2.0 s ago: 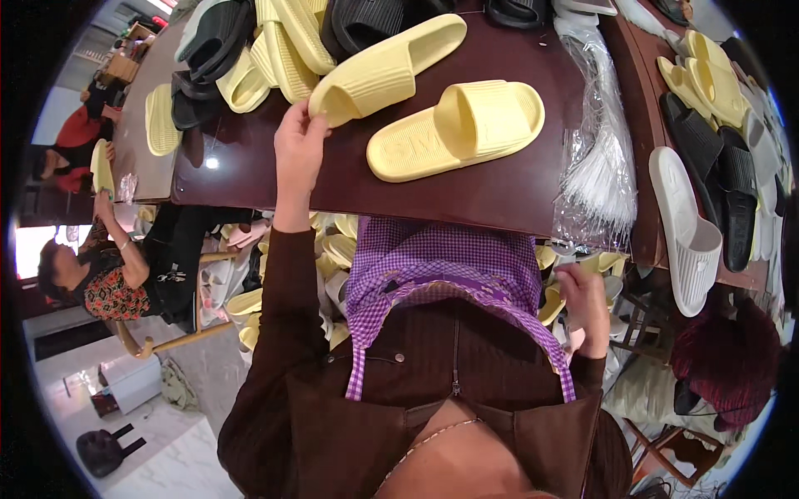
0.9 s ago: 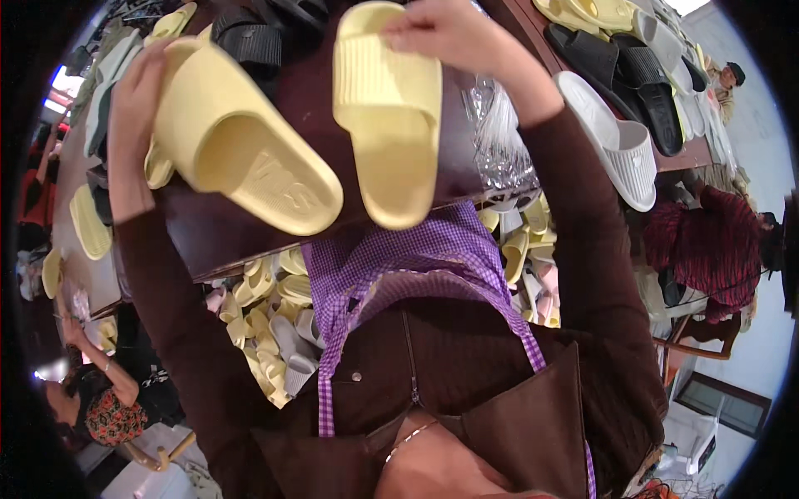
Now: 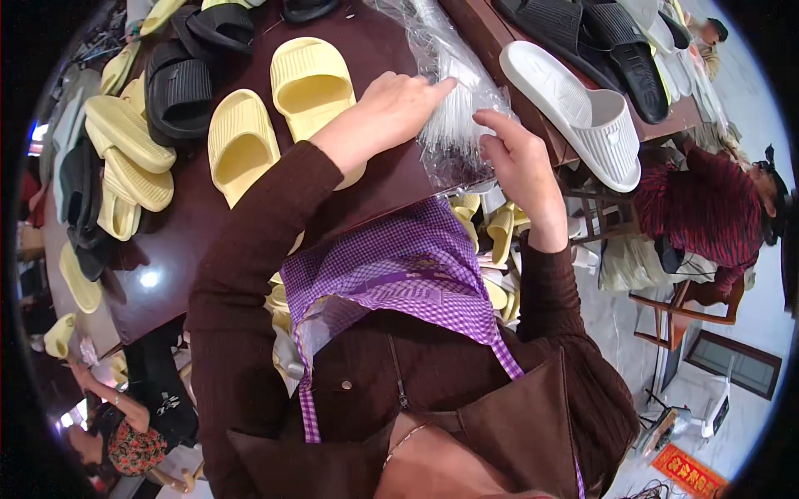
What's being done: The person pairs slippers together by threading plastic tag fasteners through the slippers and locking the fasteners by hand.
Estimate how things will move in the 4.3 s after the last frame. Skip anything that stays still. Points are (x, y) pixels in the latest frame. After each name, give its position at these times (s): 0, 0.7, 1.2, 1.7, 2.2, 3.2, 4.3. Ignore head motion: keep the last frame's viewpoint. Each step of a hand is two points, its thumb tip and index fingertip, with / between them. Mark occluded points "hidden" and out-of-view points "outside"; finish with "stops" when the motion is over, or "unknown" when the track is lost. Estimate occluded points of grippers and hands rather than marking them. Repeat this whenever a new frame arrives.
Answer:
thin plastic tag fastener: hidden (421, 102) (268, 144) (283, 211) (317, 210) (283, 133) (296, 69)
left hand: (423, 104)/(441, 86) (410, 119)/(407, 118) (242, 207)/(247, 204) (262, 215)/(273, 220) (305, 235)/(308, 230) (326, 141)/(323, 137) (324, 203)/(319, 199)
right hand: (488, 136)/(479, 113) (462, 109)/(444, 86) (467, 104)/(456, 86) (383, 146)/(354, 130) (351, 177)/(340, 172) (330, 99)/(332, 95) (319, 54)/(323, 51)

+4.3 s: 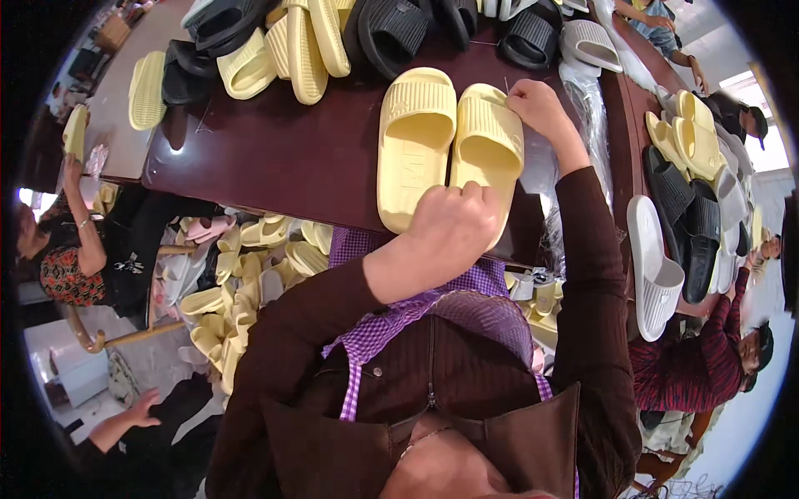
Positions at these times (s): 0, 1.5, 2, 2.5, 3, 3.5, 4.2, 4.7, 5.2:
yellow slide slipper: (415, 147) (416, 149) (416, 149) (427, 161) stops
thin plastic tag fastener: (504, 100) (510, 81) (447, 80) (467, 65) (486, 73) (471, 77) (473, 83) (471, 82) (471, 90)
left hand: (471, 219)/(472, 214) (430, 160)/(437, 156) (436, 149)/(443, 143) (459, 72)/(460, 62) (465, 80)/(466, 80) (458, 73)/(459, 75) (465, 81)/(465, 81) (463, 83)/(463, 80) (465, 92)/(467, 89)
right hand: (511, 97)/(512, 96) (512, 94)/(509, 94) (455, 77)/(448, 75) (476, 73)/(473, 66) (494, 82)/(493, 77) (484, 95)/(484, 90) (484, 93)/(485, 88) (478, 95)/(481, 89) (480, 97)/(479, 92)

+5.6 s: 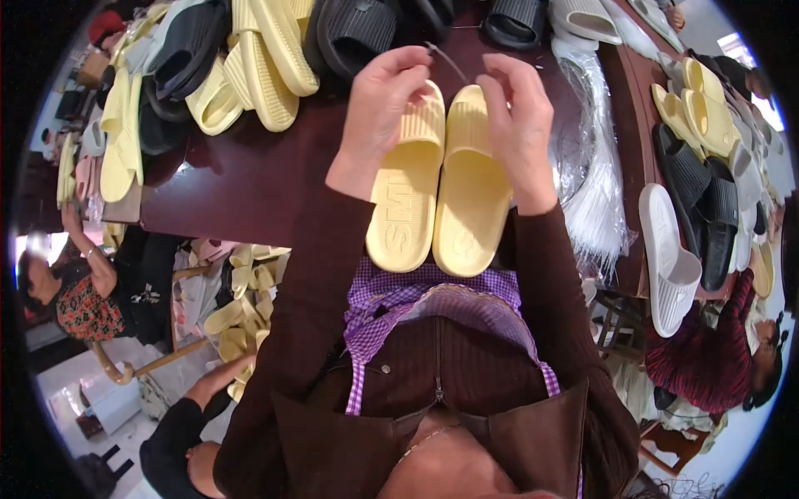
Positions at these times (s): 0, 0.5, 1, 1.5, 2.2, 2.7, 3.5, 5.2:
yellow slide slipper: (407, 181) (415, 176) (535, 148) (724, 180) (688, 180) (692, 154) stops
yellow slide slipper: (473, 185) (491, 165) (616, 91) (742, 132) (727, 134) (727, 123) (734, 138) (734, 138)
yellow slide slipper: (265, 85) (265, 85) (265, 85) (265, 85) (265, 85) (265, 85) (255, 84) (304, 147)
yellow slide slipper: (285, 42) (285, 42) (285, 42) (285, 42) (285, 42) (285, 42) (269, 32) (404, 186)
left hand: (425, 67)/(429, 57) (385, 88)/(385, 88) (367, 76)/(375, 76) (390, 87)/(397, 87) (386, 93)/(392, 91) (360, 102)/(365, 98) (264, 114)/(238, 117) (244, 142)/(260, 131)
right hand: (489, 76)/(487, 66) (436, 160)/(457, 153) (555, 115)/(568, 105) (734, 174)/(741, 155) (693, 192)/(699, 153) (705, 157)/(701, 137) (721, 150)/(721, 140) (465, 200)/(453, 177)

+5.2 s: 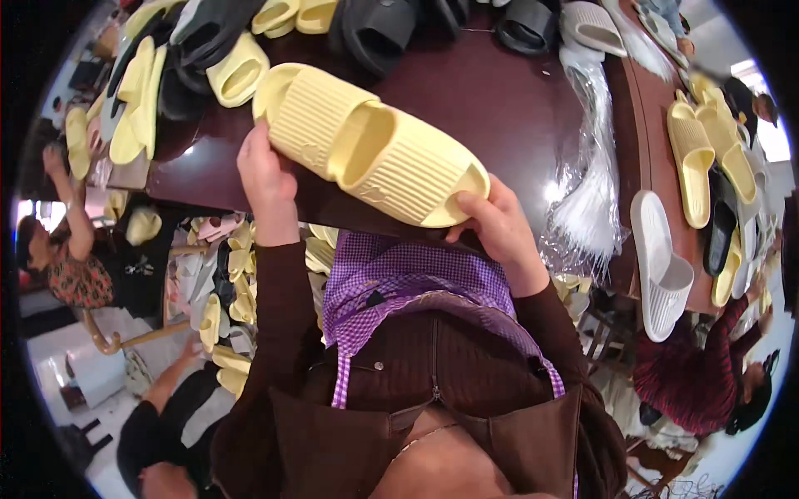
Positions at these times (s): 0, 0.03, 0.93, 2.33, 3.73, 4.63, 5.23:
yellow slide slipper: (318, 125) (318, 125) (396, 145) stops
yellow slide slipper: (409, 172) (410, 173) (470, 171) stops
thin plastic tag fastener: hidden hidden hidden hidden (400, 255) (421, 196) (432, 190)
nested pair of yellow slippers: hidden hidden hidden hidden (170, 119) (274, 154) (299, 108)
left hand: (261, 116)/(276, 108) (259, 116)/(274, 108) (354, 28)/(355, 22) (569, 192)/(571, 189) (381, 278)/(377, 277) (316, 202)/(303, 172) (261, 175)/(258, 104)
right hand: (466, 189)/(457, 169) (465, 193)/(455, 171) (574, 53)/(577, 46) (598, 219)/(603, 203) (425, 258)/(418, 245) (479, 188)/(478, 183) (479, 183)/(481, 179)

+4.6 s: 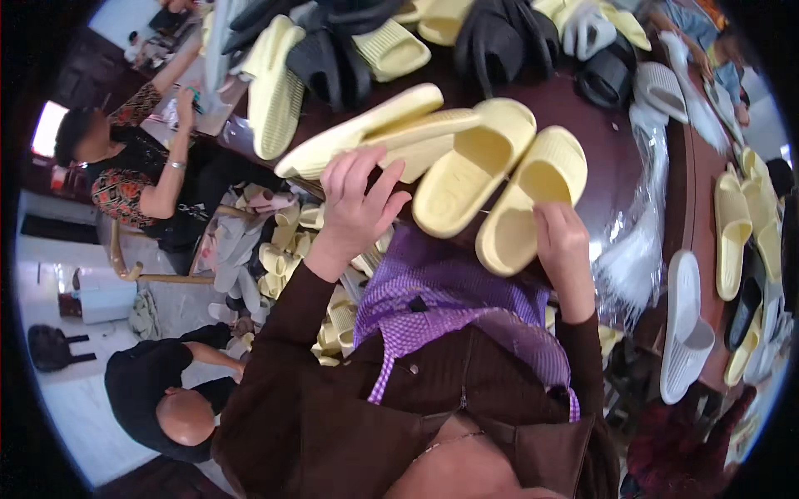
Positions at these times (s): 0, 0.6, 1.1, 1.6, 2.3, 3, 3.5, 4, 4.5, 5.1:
thin plastic tag fastener: (489, 212) (500, 208) (515, 194) (512, 204) (485, 217) (594, 145) (589, 138) (586, 136) (546, 99) (551, 112)
nested pair of yellow slippers: (377, 135) (401, 105) (431, 10) (418, 29) stops
left hand: (395, 192)/(393, 161) (347, 155)/(361, 90) (418, 10)/outside (497, 204)/(500, 189) (463, 212)/(466, 210) (510, 214)/(505, 212) (524, 227)/(520, 223) (521, 212)/(516, 206) (500, 176)/(500, 169) (500, 169)/(504, 159)
right hand: (542, 216)/(542, 212) (543, 212)/(545, 209) (539, 215)/(541, 212) (540, 215)/(541, 208) (548, 210)/(550, 201) (598, 168)/(601, 167) (584, 145)/(588, 147) (586, 145)/(588, 144) (556, 110)/(554, 103) (561, 103)/(560, 99)

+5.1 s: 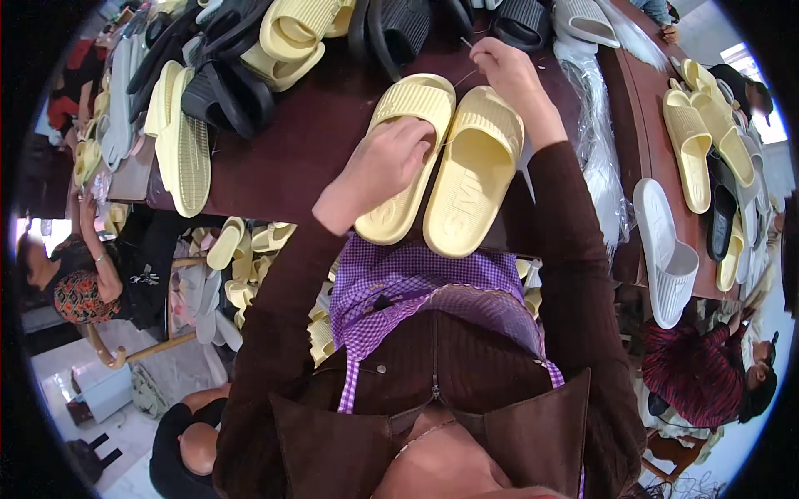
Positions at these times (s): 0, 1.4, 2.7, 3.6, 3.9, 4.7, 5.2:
yellow slide slipper: (404, 156) (407, 168) (407, 168) (407, 168) (407, 168) (431, 150) (572, 118)
yellow slide slipper: (474, 171) (474, 171) (474, 171) (474, 171) (474, 171) (488, 174) (629, 53)
left hand: (425, 148)/(426, 136) (445, 74)/(444, 73) (448, 83)/(448, 80) (449, 86)/(452, 82) (452, 86)/(457, 82) (362, 125)/(369, 121) (367, 103)/(372, 93)
right hand: (475, 59)/(473, 55) (466, 94)/(466, 90) (472, 98)/(475, 100) (470, 96)/(473, 99) (471, 92)/(471, 93) (434, 179)/(455, 165) (623, 130)/(630, 111)

